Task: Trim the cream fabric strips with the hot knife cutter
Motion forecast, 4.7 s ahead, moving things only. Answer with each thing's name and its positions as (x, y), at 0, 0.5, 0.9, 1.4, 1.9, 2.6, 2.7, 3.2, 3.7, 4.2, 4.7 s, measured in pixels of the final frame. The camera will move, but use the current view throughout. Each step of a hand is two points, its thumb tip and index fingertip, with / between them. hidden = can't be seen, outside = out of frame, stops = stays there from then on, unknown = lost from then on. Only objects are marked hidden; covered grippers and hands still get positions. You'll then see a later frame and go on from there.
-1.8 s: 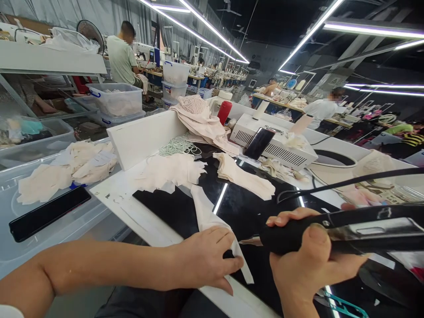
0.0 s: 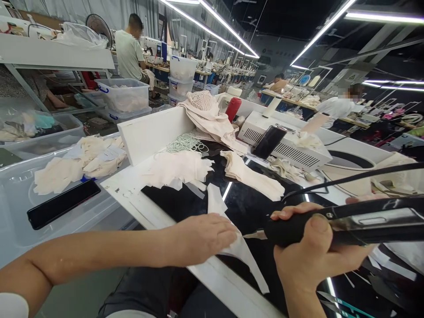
black hot knife cutter: (344, 225) (381, 273) (400, 265) (389, 261) (378, 262) (369, 266) (370, 262) (363, 249) (347, 234) (346, 236) (341, 237)
cream fabric piece: (229, 234) (229, 229) (232, 230) (222, 223) (228, 226) (226, 228) (226, 228) (228, 233) (229, 237) (227, 243) (226, 243)
left hand: (227, 246)/(233, 241) (223, 259)/(218, 245) (221, 243)/(220, 254) (242, 253)/(239, 254) (243, 252)/(241, 249) (239, 251)/(242, 252) (238, 251)/(242, 253) (233, 250)/(241, 252) (234, 249)/(242, 252) (230, 252)/(232, 241) (227, 249)/(227, 240)
right hand: (308, 212)/(357, 207) (361, 252)/(391, 232) (345, 239)/(381, 228) (339, 236)/(367, 228) (337, 237)/(370, 230) (338, 247)/(369, 234) (339, 243)/(372, 233) (321, 230)/(353, 220) (309, 215)/(339, 207) (309, 218)/(340, 211) (310, 219)/(340, 211)

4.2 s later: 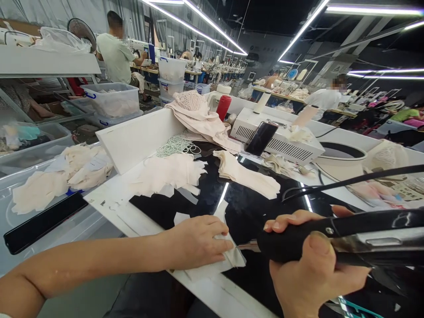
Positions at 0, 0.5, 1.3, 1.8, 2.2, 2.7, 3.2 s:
black hot knife cutter: (344, 238) (339, 240) (331, 237) (325, 218) (322, 206) (319, 208) (322, 205)
cream fabric piece: (224, 249) (223, 249) (220, 251) (219, 251) (218, 249) (213, 251) (212, 251)
left hand: (228, 259)/(229, 247) (224, 256)/(224, 246) (221, 258)/(230, 247) (221, 257)/(229, 246) (220, 261)/(230, 247) (215, 252)/(216, 232) (212, 251)/(215, 232)
right hand: (304, 221)/(336, 209) (305, 223)/(335, 210) (302, 220)/(332, 208) (285, 203)/(313, 196) (275, 197)/(296, 191) (274, 198)/(299, 190) (275, 193)/(298, 185)

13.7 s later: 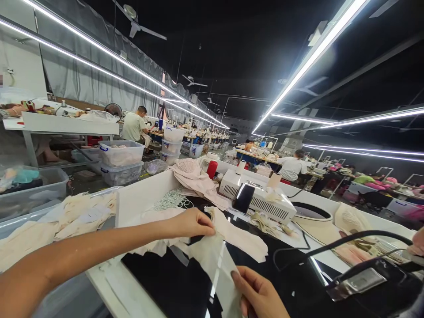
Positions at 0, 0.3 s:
cream fabric piece: (215, 261) (240, 213)
left hand: (216, 236)/(214, 237) (225, 201)/(227, 205)

